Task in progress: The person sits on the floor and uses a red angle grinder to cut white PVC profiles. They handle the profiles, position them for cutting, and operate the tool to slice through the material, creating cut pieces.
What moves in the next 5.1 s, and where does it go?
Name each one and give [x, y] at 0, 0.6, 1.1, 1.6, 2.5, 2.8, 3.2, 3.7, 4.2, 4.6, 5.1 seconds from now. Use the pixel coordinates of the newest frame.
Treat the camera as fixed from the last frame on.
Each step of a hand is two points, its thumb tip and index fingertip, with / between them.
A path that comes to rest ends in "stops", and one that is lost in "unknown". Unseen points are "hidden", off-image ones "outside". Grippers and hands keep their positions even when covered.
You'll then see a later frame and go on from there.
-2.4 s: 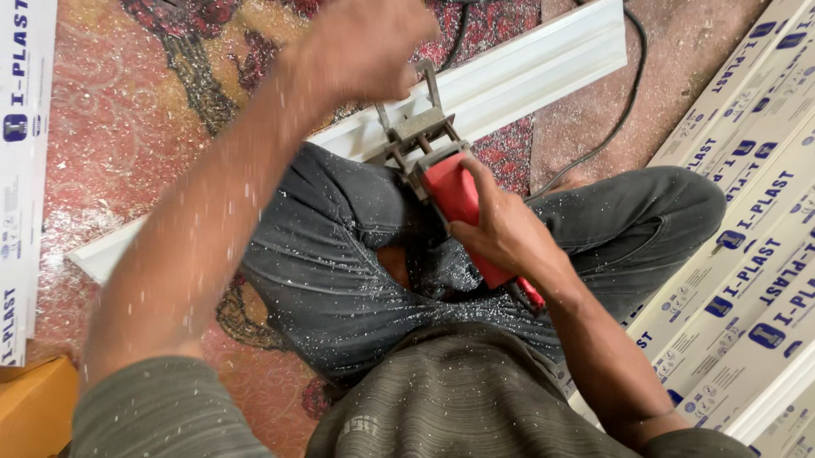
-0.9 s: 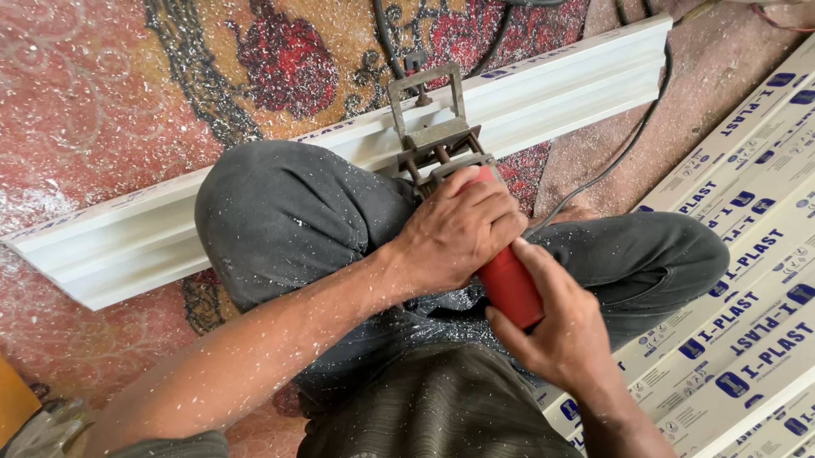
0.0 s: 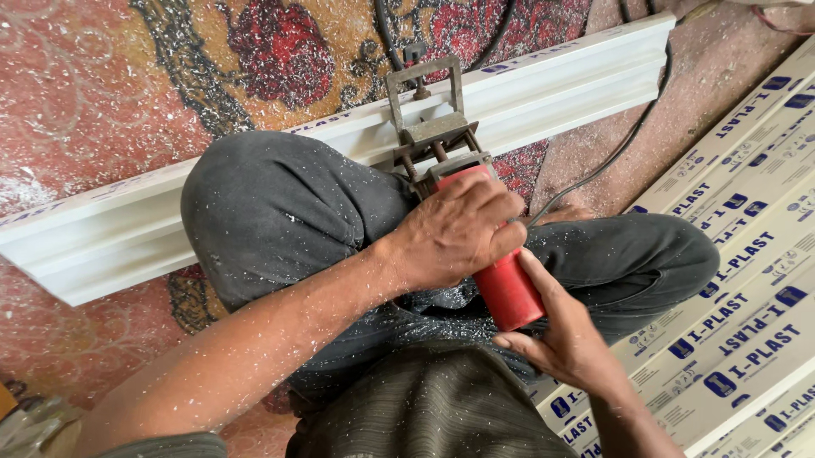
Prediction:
red power tool with metal guide frame: [474, 204] [473, 205] [479, 194] [475, 196] [469, 202] [466, 201] [465, 205] [464, 197] [464, 188] [469, 198] [472, 196]
left hand: [502, 241]/[509, 234] [526, 264]/[544, 252] [529, 242]/[547, 230] [520, 244]/[525, 237] [506, 255]/[511, 248] [506, 257]/[509, 249] [506, 256]/[510, 250] [503, 257]/[508, 248] [498, 244]/[504, 237] [506, 255]/[516, 246] [502, 249]/[517, 245]
right hand: [499, 342]/[531, 254] [489, 336]/[529, 275] [515, 322]/[537, 247] [499, 333]/[540, 248] [481, 333]/[527, 263] [481, 330]/[529, 266] [478, 332]/[528, 271] [476, 322]/[522, 260] [479, 306]/[524, 245] [509, 331]/[527, 254] [520, 327]/[532, 255]

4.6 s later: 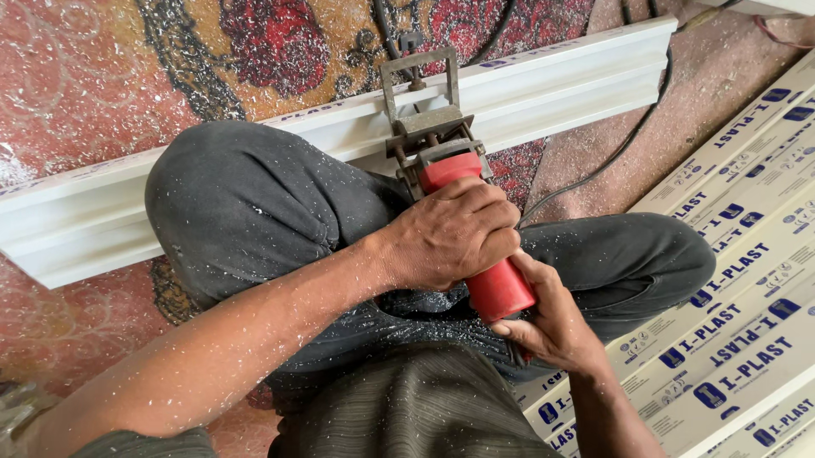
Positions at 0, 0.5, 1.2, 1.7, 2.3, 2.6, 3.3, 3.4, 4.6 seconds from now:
red power tool with metal guide frame: [460, 192] [462, 191] [459, 185] [447, 186] [449, 184] [450, 187] [441, 194] [440, 192] [429, 188]
left hand: [494, 252]/[504, 242] [491, 245]/[506, 241] [487, 245]/[495, 236] [459, 240]/[497, 234] [463, 239]/[493, 230] [453, 239]/[491, 234] [441, 250]/[485, 240] [437, 251]/[483, 240] [417, 256]/[467, 235]
right hand: [495, 330]/[517, 252] [507, 326]/[522, 253] [510, 322]/[515, 252] [478, 319]/[487, 245] [486, 310]/[497, 237] [538, 253]/[543, 200] outside outside unknown

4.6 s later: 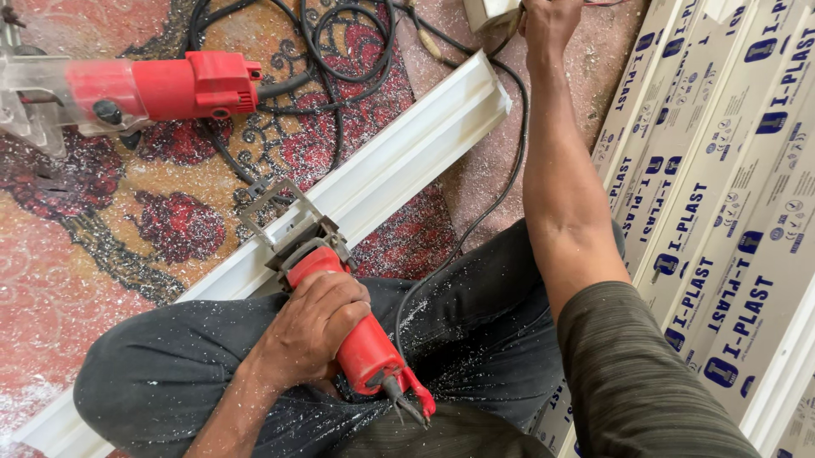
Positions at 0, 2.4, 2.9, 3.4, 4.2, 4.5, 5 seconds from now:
red power tool with metal guide frame: [326, 282] [330, 281] [338, 270] [353, 260] [334, 272] [329, 269] [325, 273]
white PVC profile with mitred ends: [248, 270] [248, 270] [248, 270] [248, 270] [248, 270] [248, 270] [259, 234]
left hand: [350, 339]/[365, 309] [357, 328]/[374, 305] [381, 309]/[390, 286] [393, 299]/[400, 285] [375, 313]/[381, 289] [364, 308]/[372, 281] [355, 302]/[361, 280]

